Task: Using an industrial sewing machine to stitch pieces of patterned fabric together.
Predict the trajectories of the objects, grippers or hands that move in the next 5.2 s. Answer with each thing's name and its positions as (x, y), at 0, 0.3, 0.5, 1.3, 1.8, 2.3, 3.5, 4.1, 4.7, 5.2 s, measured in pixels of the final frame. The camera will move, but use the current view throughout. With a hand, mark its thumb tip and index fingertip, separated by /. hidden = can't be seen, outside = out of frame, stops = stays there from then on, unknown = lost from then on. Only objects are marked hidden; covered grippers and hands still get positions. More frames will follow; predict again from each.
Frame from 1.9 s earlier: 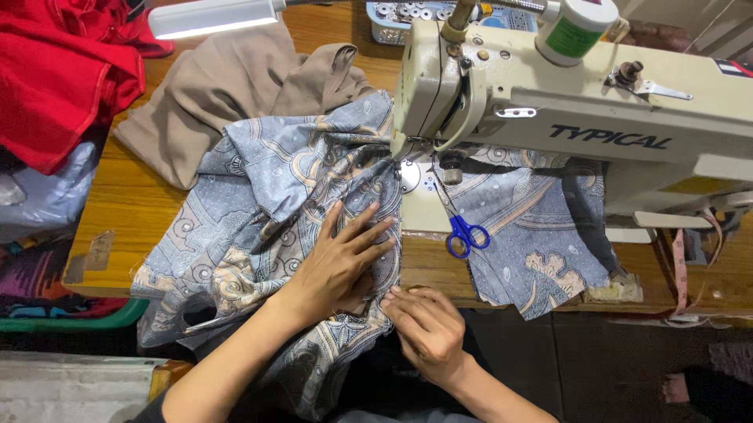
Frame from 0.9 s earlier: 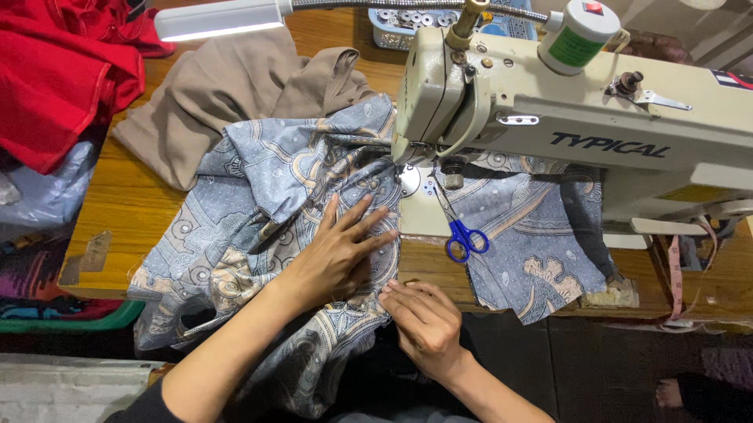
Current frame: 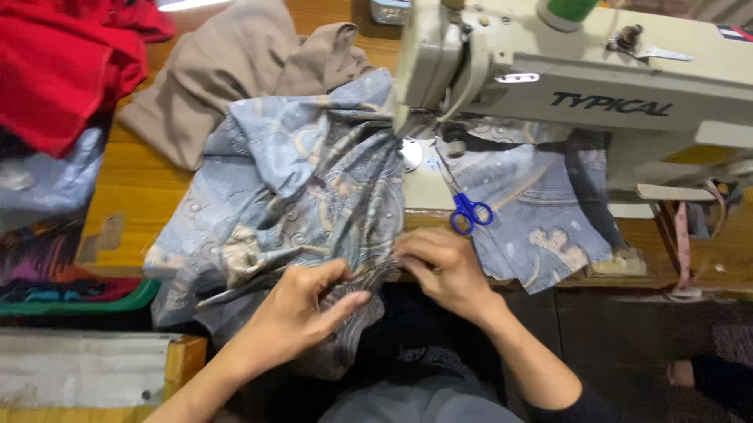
left hand: (366, 295)/(332, 300) (353, 287)/(340, 287) (355, 282)/(337, 288) (442, 391)/(425, 366) (373, 341)/(380, 338) (392, 276)/(394, 234) (386, 265)/(388, 226) (387, 254)/(390, 214) (388, 247)/(389, 204) (391, 237)/(390, 196)
right hand: (394, 257)/(394, 255) (393, 262)/(396, 261) (391, 261)/(395, 262) (413, 283)/(405, 280) (404, 298)/(393, 291) (399, 301)/(387, 303) (397, 290)/(381, 293) (398, 277)/(384, 280) (401, 271)/(386, 273) (407, 268)/(385, 265)

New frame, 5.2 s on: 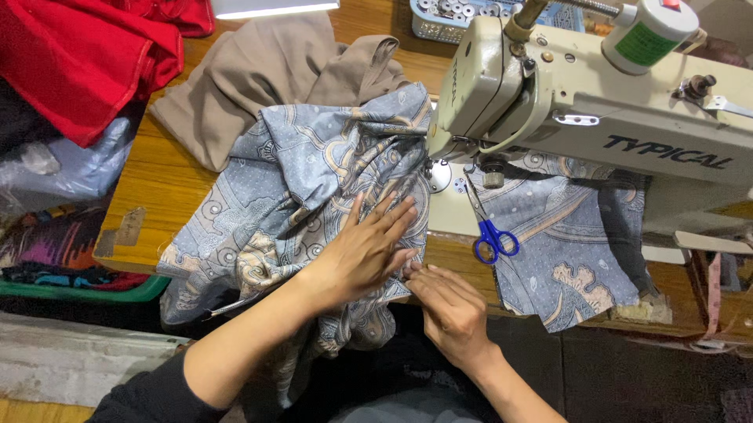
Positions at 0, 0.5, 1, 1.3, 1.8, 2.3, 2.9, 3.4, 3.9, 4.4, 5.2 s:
left hand: (413, 254)/(416, 211) (419, 244)/(419, 203) (425, 236)/(417, 197) (416, 275)/(415, 242) (410, 274)/(400, 267) (396, 256)/(399, 252) (389, 248)/(402, 241) (399, 237)/(407, 232) (407, 237)/(408, 228) (482, 165)/(471, 170) (454, 223)/(460, 229)
right hand: (428, 289)/(406, 284) (424, 275)/(412, 273) (420, 266)/(412, 269) (425, 265)/(416, 266) (422, 254)/(415, 255) (424, 249)/(414, 251) (425, 241)/(417, 241) (424, 232)/(419, 230) (424, 232)/(419, 229) (425, 233)/(421, 235) (459, 214)/(439, 202)

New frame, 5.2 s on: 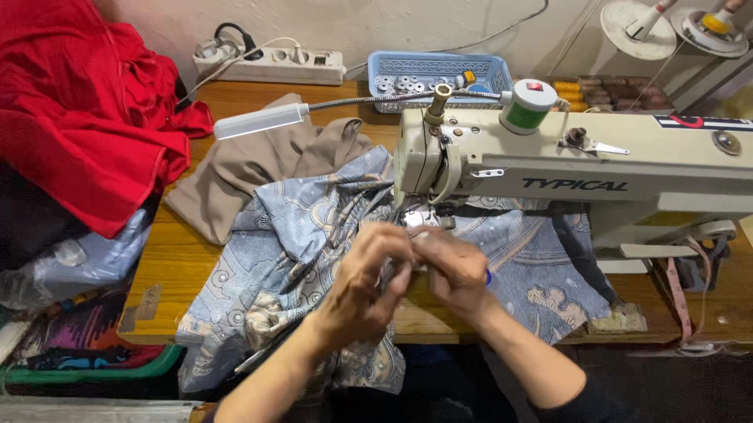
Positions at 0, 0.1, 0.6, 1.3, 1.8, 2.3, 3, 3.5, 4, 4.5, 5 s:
blue-handled scissors: (487, 276) (487, 276) (455, 266) (464, 273) (444, 287) (453, 297) (461, 286) (474, 270) (459, 262) stops
left hand: (407, 262)/(411, 265) (403, 259)/(426, 243) (398, 279)/(404, 282) (407, 251)/(409, 247) (414, 261)/(414, 260) (412, 258)/(412, 258) (415, 265)/(419, 266) (394, 230)/(396, 230) (396, 228)/(396, 227) stops
right hand: (417, 253)/(401, 246) (400, 270)/(391, 279) (474, 279)/(481, 276) (475, 294)/(478, 288) (454, 316)/(466, 303) (456, 326)/(473, 317) (473, 313)/(471, 309) (490, 287)/(497, 266) (421, 270)/(396, 264) (414, 263)/(396, 266) (420, 237)/(407, 236)

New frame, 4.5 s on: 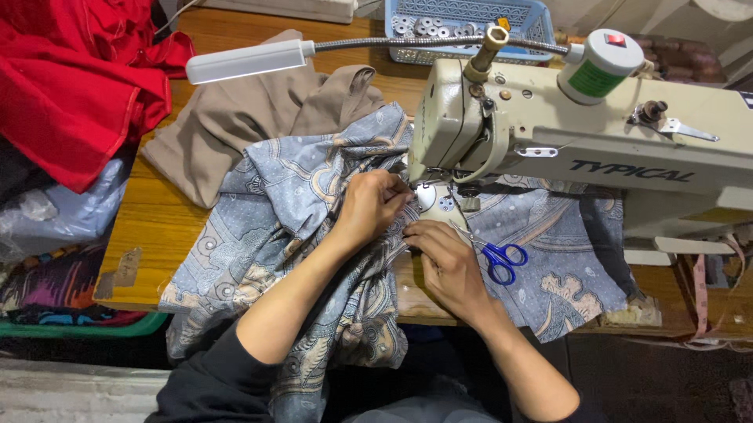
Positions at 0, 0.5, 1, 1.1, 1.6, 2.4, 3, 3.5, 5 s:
right hand: (425, 244)/(405, 246) (434, 214)/(419, 211) (434, 220)/(422, 212) (418, 205)/(425, 216) (416, 194)/(418, 199) (425, 200)/(426, 207) (427, 197)/(444, 193) (425, 197)/(426, 199) (419, 193)/(433, 208)

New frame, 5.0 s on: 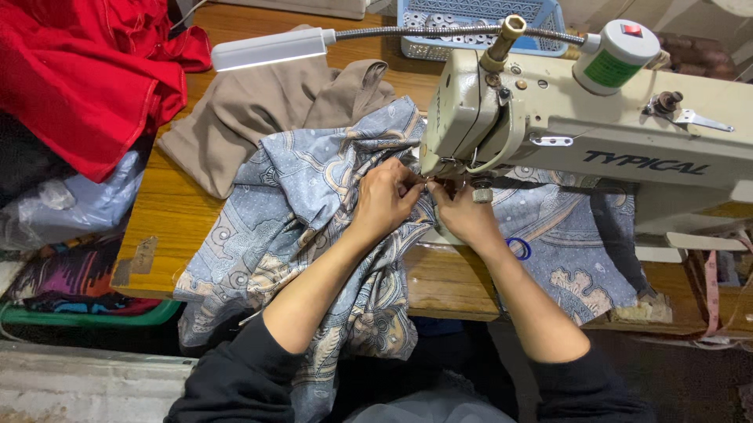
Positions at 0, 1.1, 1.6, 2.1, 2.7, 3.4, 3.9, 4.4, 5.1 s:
left hand: (420, 188)/(419, 184) (421, 190)/(419, 184) (420, 188)/(419, 184) (412, 187)/(416, 181) (422, 213)/(421, 208) (417, 194)/(421, 180) (417, 208)/(422, 190) (425, 225)/(418, 213) (423, 216)/(420, 197)
right hand: (432, 185)/(446, 200) (425, 187)/(439, 192) (441, 186)/(451, 186) (462, 198)/(462, 199) (448, 208)/(428, 197) (434, 230)/(428, 227) (435, 234)/(431, 240) (426, 250)/(422, 251) (443, 256)/(431, 252)

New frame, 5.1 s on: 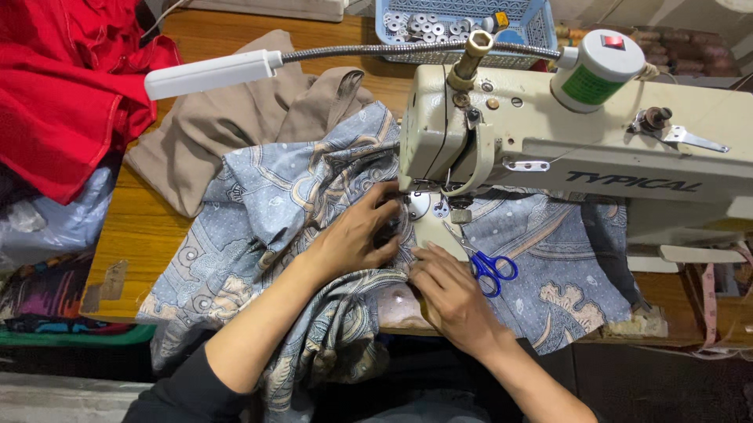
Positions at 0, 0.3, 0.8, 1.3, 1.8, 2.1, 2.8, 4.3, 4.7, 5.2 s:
large blue-grey patterned fabric garment: (282, 242) (282, 241) (281, 239) (280, 244) (285, 251) (285, 250) (284, 251) (285, 250) (285, 252) (289, 260)
left hand: (400, 238)/(397, 217) (400, 230)/(399, 204) (395, 224)/(399, 199) (392, 225)/(407, 182) (389, 226)/(403, 181) (388, 227)/(402, 181) (389, 221)/(403, 175) (384, 213)/(394, 169) (382, 211)/(391, 172) (387, 292)/(358, 274)
right hand: (421, 281)/(409, 277) (426, 273)/(408, 270) (407, 268)/(402, 267) (403, 277)/(398, 271) (403, 277)/(398, 276) (407, 277)/(398, 276) (407, 272)/(398, 273) (405, 259)/(399, 262) (407, 252)/(400, 253) (397, 262)/(402, 253)

